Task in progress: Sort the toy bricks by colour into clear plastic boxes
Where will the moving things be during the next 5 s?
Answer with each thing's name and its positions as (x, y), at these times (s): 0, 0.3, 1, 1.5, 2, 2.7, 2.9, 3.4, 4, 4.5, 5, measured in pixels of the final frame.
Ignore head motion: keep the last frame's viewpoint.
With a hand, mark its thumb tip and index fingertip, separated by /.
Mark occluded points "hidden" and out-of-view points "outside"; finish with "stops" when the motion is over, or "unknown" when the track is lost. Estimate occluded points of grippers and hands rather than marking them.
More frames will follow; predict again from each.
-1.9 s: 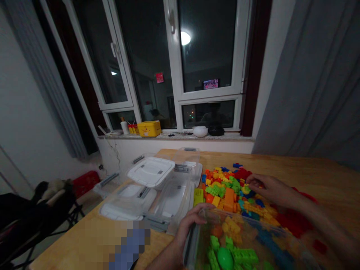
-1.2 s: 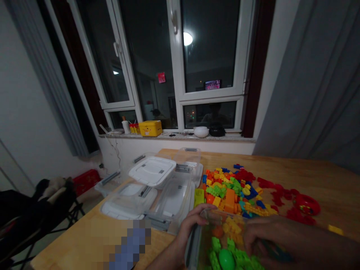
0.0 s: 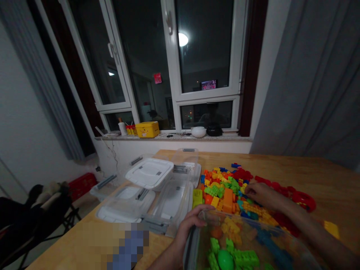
right hand: (248, 195)/(249, 201) (253, 199)/(253, 204) (255, 202)/(255, 204) (251, 191)/(246, 194) (241, 193)/(235, 191) outside outside/(245, 268) (244, 172)/(241, 172) (245, 190)/(247, 193) (251, 191)/(245, 183) (248, 192)/(244, 189)

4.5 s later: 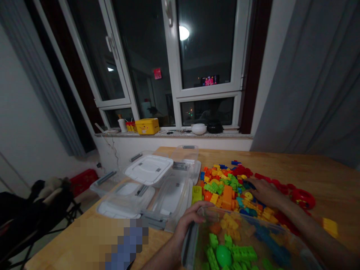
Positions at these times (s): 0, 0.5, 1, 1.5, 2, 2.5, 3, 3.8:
teal toy brick: hidden hidden (247, 177) (233, 187) (244, 258) hidden hidden hidden
right hand: (251, 188)/(244, 180) (247, 189)/(243, 186) (247, 178)/(241, 175) (235, 191)/(227, 183) outside/(235, 263) unknown

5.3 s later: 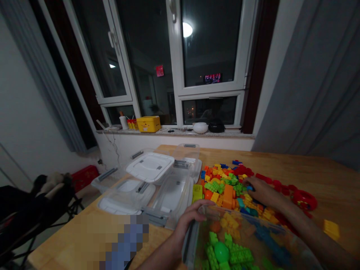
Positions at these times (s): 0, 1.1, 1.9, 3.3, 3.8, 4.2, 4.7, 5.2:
right hand: (249, 190)/(243, 186) (244, 188)/(242, 189) (250, 190)/(243, 189) (239, 208)/(231, 202) unknown

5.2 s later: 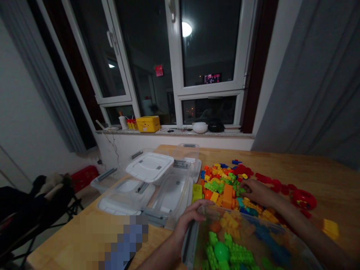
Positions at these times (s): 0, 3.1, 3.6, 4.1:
right hand: (242, 193)/(242, 193) outside outside/(223, 258) (244, 191)/(243, 192)

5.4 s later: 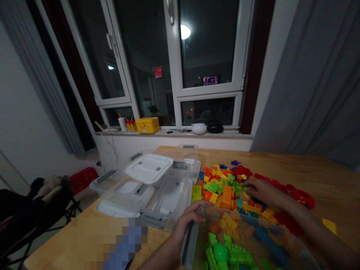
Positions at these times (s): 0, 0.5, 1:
small green toy brick: (246, 188) (237, 192) (240, 253)
right hand: (246, 190)/(242, 189) (235, 183)/(238, 194) (245, 262)/(239, 259)

